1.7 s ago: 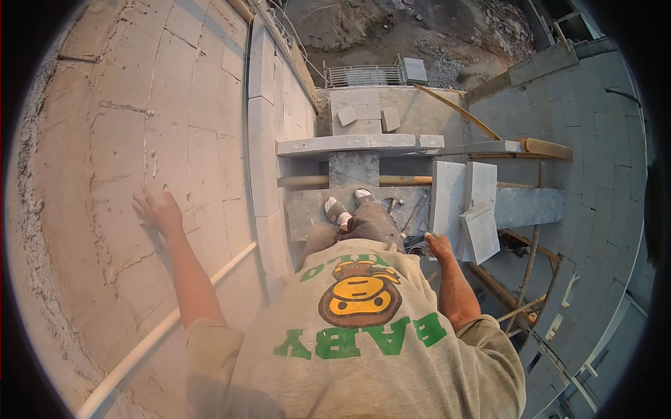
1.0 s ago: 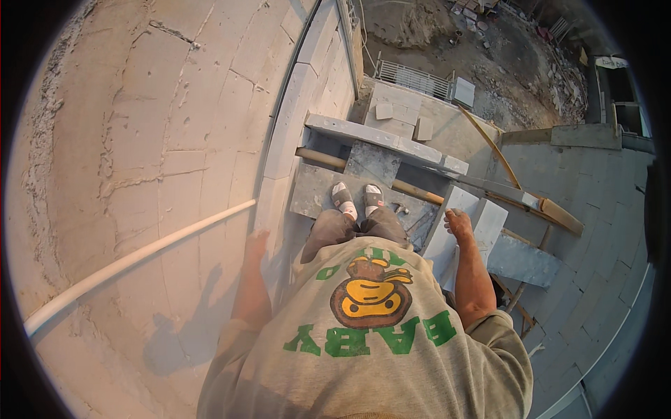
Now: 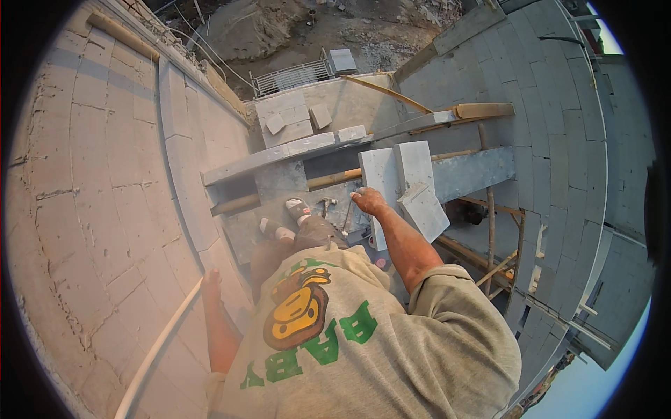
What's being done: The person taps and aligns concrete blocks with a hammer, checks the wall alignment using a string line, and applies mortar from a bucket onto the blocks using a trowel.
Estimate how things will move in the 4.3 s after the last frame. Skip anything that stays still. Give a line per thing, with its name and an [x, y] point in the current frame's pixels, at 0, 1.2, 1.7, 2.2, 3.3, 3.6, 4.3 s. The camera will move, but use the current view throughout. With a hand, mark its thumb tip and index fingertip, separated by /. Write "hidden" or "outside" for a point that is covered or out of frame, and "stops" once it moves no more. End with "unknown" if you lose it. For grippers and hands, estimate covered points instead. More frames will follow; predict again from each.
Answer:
left hand: [214, 269]/[214, 268] [219, 260]/[216, 258] [236, 284]/[236, 283] [279, 305]/[280, 302] [289, 331]/[291, 327] [305, 329]/[307, 325] [326, 326]/[328, 318]
right hand: [352, 194]/[359, 193] [365, 212]/[371, 211] [353, 185]/[359, 187] [318, 159]/[326, 158] [261, 215]/[266, 208] [223, 224]/[229, 216] [221, 276]/[220, 265]

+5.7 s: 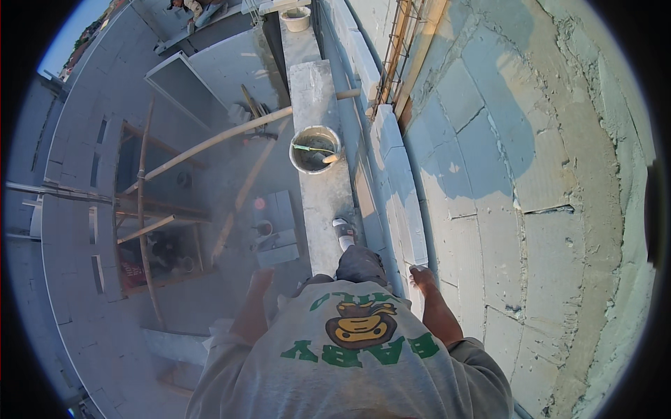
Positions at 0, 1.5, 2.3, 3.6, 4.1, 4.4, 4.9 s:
left hand: [273, 271]/[273, 271] [276, 268]/[279, 271] [311, 234]/[312, 240] [307, 173]/[295, 180] [303, 167]/[305, 177] [301, 166]/[304, 179] [305, 159]/[307, 174]
right hand: [411, 269]/[413, 274] [363, 173]/[368, 175] [312, 148]/[319, 143] [334, 156]/[331, 152] [335, 165]/[339, 157] [331, 170]/[333, 163] [342, 158]/[340, 152]

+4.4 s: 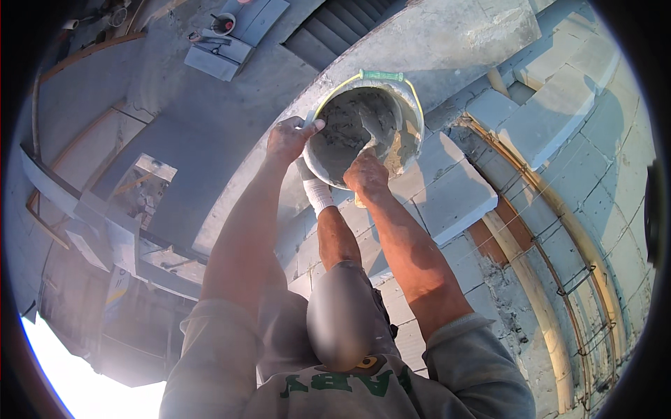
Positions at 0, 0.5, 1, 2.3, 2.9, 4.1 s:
mortar bucket with green handle: [362, 132] [377, 137] [393, 142] [363, 142] stops
trowel with wooden handle: [369, 147] [391, 158] [376, 182] [379, 241] [380, 374] [390, 392]
left hand: [324, 124]/[305, 133] [344, 130]/[317, 146] [379, 156]/[348, 168] [194, 239]/[199, 241] [152, 267]/[149, 253] [168, 288]/[169, 278]
right hand: [355, 170]/[370, 157] [387, 192]/[397, 174] [374, 202]/[381, 192] [361, 270]/[365, 263] [360, 371]/[360, 361] [374, 385]/[373, 373]

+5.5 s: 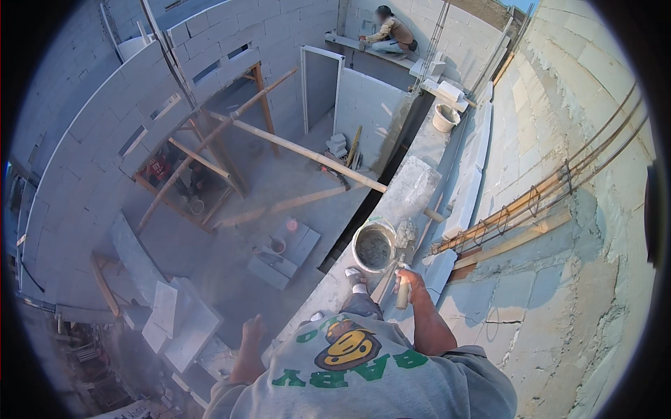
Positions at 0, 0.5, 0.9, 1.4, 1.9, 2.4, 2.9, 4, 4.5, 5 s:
trowel with wooden handle: [404, 257] [404, 255] [404, 255] [404, 254] [403, 254] [402, 255] [402, 233] [404, 253] stops
left hand: [263, 321]/[261, 319] [261, 318]/[260, 319] [262, 318]/[262, 320] [262, 313]/[261, 314] [294, 291]/[296, 286] outside [367, 402]/[351, 383] [259, 314]/[258, 316] [259, 324]/[260, 323] [260, 329]/[261, 328]

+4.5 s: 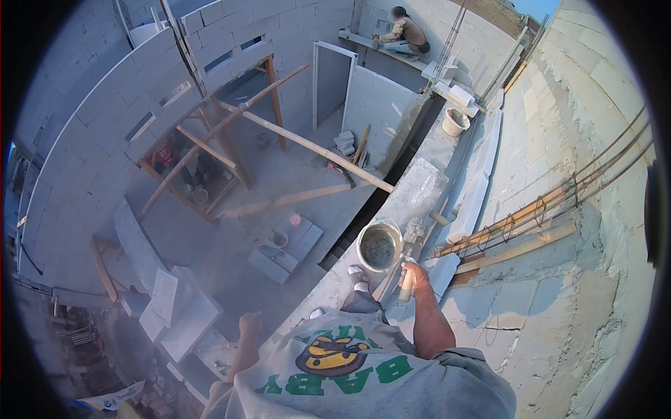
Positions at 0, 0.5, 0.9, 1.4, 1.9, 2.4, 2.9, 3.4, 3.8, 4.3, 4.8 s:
trowel with wooden handle: [412, 251] [414, 252] [414, 253] [414, 251] [417, 251] [420, 253] [422, 256] [438, 298] [447, 327] [466, 310] [458, 286]
left hand: [259, 317]/[261, 316] [260, 322]/[261, 321] [260, 323]/[261, 322] [259, 323]/[261, 323] [257, 321]/[258, 320] [257, 320]/[258, 320] [255, 321]/[257, 321] [252, 304]/[249, 302] [276, 269]/[274, 268] [342, 256]/[338, 257] [426, 257]/[422, 259]
right hand: [407, 264]/[405, 267] [408, 263]/[408, 267] [409, 263]/[408, 267] [409, 263]/[408, 267] [410, 263]/[408, 267] [412, 265]/[410, 267] [414, 270]/[412, 273] [427, 311]/[424, 311] [434, 333]/[433, 335] [453, 322]/[453, 326] [449, 297]/[455, 301]

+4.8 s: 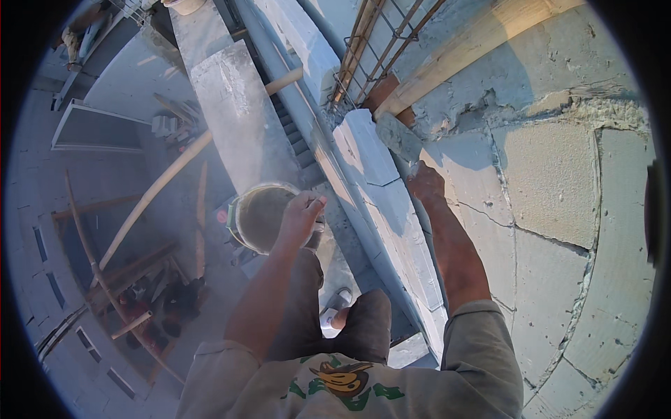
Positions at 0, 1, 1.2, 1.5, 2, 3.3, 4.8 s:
trowel with wooden handle: [404, 147] [417, 187] [423, 207] [429, 226] [432, 241] [412, 256] [372, 195]
left hand: [323, 200]/[322, 204] [365, 229]/[360, 216] [364, 225]/[358, 214] [364, 223]/[357, 212] [368, 229]/[360, 214] [348, 211]/[338, 194] [357, 209]/[348, 195]
right hand: [411, 177]/[422, 169] [423, 214]/[430, 204] [430, 236]/[437, 227] [433, 254]/[440, 246] [438, 266]/[443, 258] [400, 265]/[410, 260] [367, 201]/[363, 201]

